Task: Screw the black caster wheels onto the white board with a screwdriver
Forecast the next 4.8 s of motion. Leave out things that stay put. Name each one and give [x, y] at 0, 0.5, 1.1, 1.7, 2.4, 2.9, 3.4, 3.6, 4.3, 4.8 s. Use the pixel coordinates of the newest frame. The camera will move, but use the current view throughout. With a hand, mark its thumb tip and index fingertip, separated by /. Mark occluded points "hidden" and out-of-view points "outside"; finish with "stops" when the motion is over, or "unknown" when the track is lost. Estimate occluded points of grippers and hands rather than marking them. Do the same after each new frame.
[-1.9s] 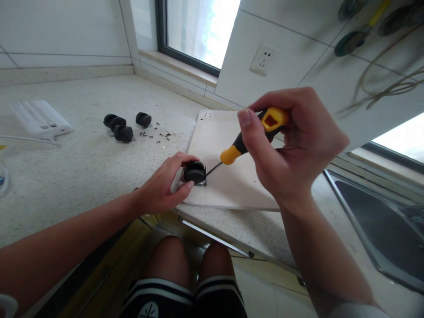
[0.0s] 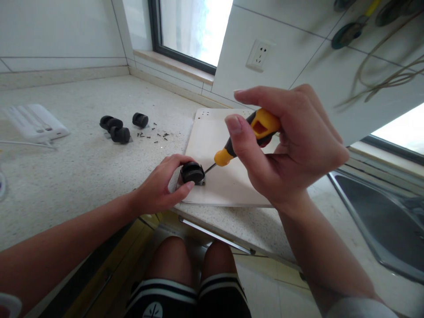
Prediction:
yellow and black screwdriver: [235, 145] [233, 141] [239, 135] outside outside outside outside stops
small dark screw: hidden hidden hidden hidden [190, 138] [224, 175] [218, 174] [221, 178] hidden hidden
left hand: [191, 182]/[193, 164] [191, 182]/[194, 164] [190, 179]/[195, 162] [156, 150]/[159, 148] [193, 144]/[192, 134] [228, 175]/[220, 173] [219, 174]/[216, 173] [222, 179]/[219, 177] [218, 177]/[217, 176] [218, 178]/[213, 177]
right hand: [217, 129]/[226, 91] [230, 123]/[232, 99] [234, 113]/[247, 86] outside outside [262, 315]/[251, 303] [258, 311]/[248, 299] stops

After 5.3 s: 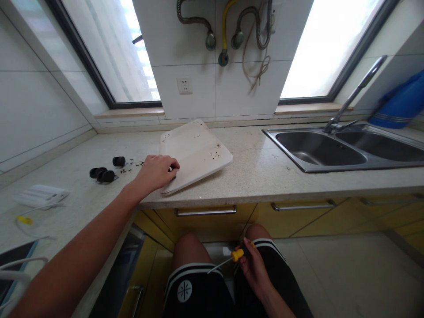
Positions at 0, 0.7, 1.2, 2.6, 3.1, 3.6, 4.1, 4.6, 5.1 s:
yellow and black screwdriver: [237, 254] [236, 255] [236, 255] [236, 256] [236, 256] [235, 256] [223, 178] [152, 142] [153, 139]
left hand: [175, 169]/[177, 170] [173, 170]/[173, 173] [174, 170]/[173, 174] [175, 170]/[175, 174] [173, 170]/[175, 174] [181, 167]/[179, 170] [158, 161]/[165, 169] [157, 161]/[164, 167] [159, 159]/[169, 168]
right hand: [243, 239]/[244, 241] [242, 239]/[243, 242] [243, 238]/[243, 242] [243, 239]/[244, 242] [243, 238]/[244, 242] [242, 240]/[243, 243] [226, 168]/[236, 163] [136, 131]/[147, 128] [138, 130]/[147, 127]

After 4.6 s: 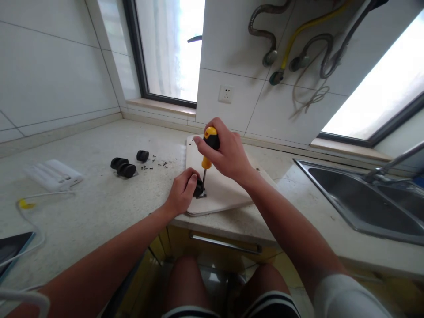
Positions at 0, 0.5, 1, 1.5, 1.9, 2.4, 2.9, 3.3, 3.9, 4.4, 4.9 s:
right hand: [195, 139]/[206, 138] [195, 138]/[204, 136] [196, 137]/[208, 136] [194, 142]/[202, 137] [204, 148]/[197, 132] [205, 144]/[198, 127] [207, 144]/[197, 126] [209, 141]/[201, 123] [203, 140]/[212, 137] [208, 143]/[198, 131] [206, 138]/[205, 137]

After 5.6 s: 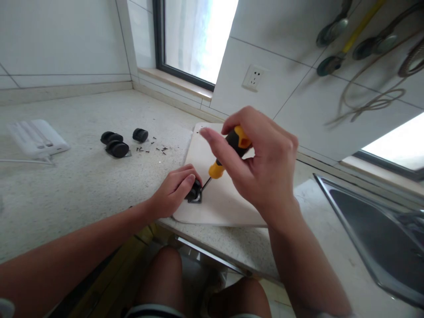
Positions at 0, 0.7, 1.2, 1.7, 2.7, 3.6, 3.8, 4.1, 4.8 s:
yellow and black screwdriver: [221, 163] [217, 156] [215, 159] [218, 166] [219, 164] [218, 163] [225, 157] [239, 152] [229, 160]
black caster wheel: [194, 191] [194, 191] [194, 191] [194, 192] [193, 192] [195, 191] [194, 191] [195, 187] [207, 198]
left hand: [196, 173]/[201, 188] [196, 174]/[201, 187] [195, 174]/[200, 188] [195, 174]/[201, 188] [195, 173]/[200, 188] [195, 174]/[201, 187] [195, 173]/[201, 188] [196, 168]/[198, 178] [174, 154]/[178, 151]
right hand: [213, 133]/[218, 130] [205, 149]/[198, 131] [208, 144]/[200, 125] [203, 145]/[209, 137] [215, 158]/[202, 122] [205, 160]/[200, 124] [209, 144]/[223, 132] [234, 132]/[247, 123] [218, 146]/[231, 139]

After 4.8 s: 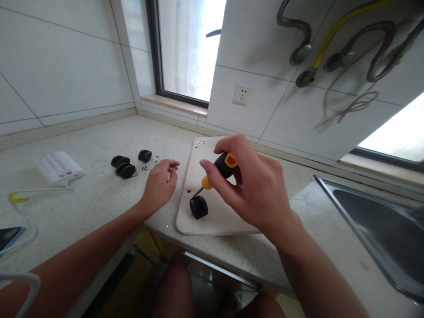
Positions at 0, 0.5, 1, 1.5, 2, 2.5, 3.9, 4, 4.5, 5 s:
yellow and black screwdriver: [215, 175] [212, 177] [210, 173] [202, 182] [203, 175] [205, 174] [200, 190] [202, 187] stops
small dark screw: hidden hidden hidden hidden [187, 172] [191, 191] [190, 195] stops
left hand: [175, 171]/[178, 167] [166, 172]/[169, 171] [167, 173]/[169, 173] [168, 173]/[170, 173] [187, 173]/[188, 171] [192, 193]/[191, 192] [192, 196]/[193, 194] [191, 199]/[193, 197] [191, 198]/[196, 197] [189, 201]/[192, 197]
right hand: [204, 165]/[216, 158] [205, 166]/[214, 159] [202, 168]/[207, 155] [193, 179]/[199, 167] [201, 169]/[204, 161] [202, 170]/[202, 162] [193, 182]/[198, 173] [196, 179]/[199, 170] [191, 182]/[196, 170] [196, 176]/[200, 170]

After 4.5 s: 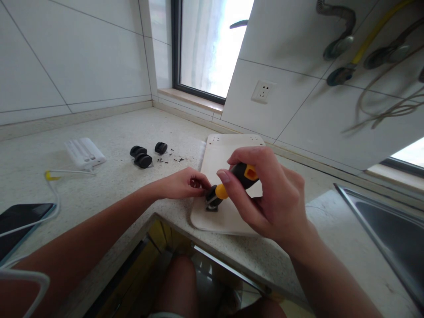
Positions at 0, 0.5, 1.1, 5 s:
right hand: [221, 178]/[228, 167] [228, 174]/[234, 167] [231, 172]/[239, 168] [220, 178]/[231, 178]

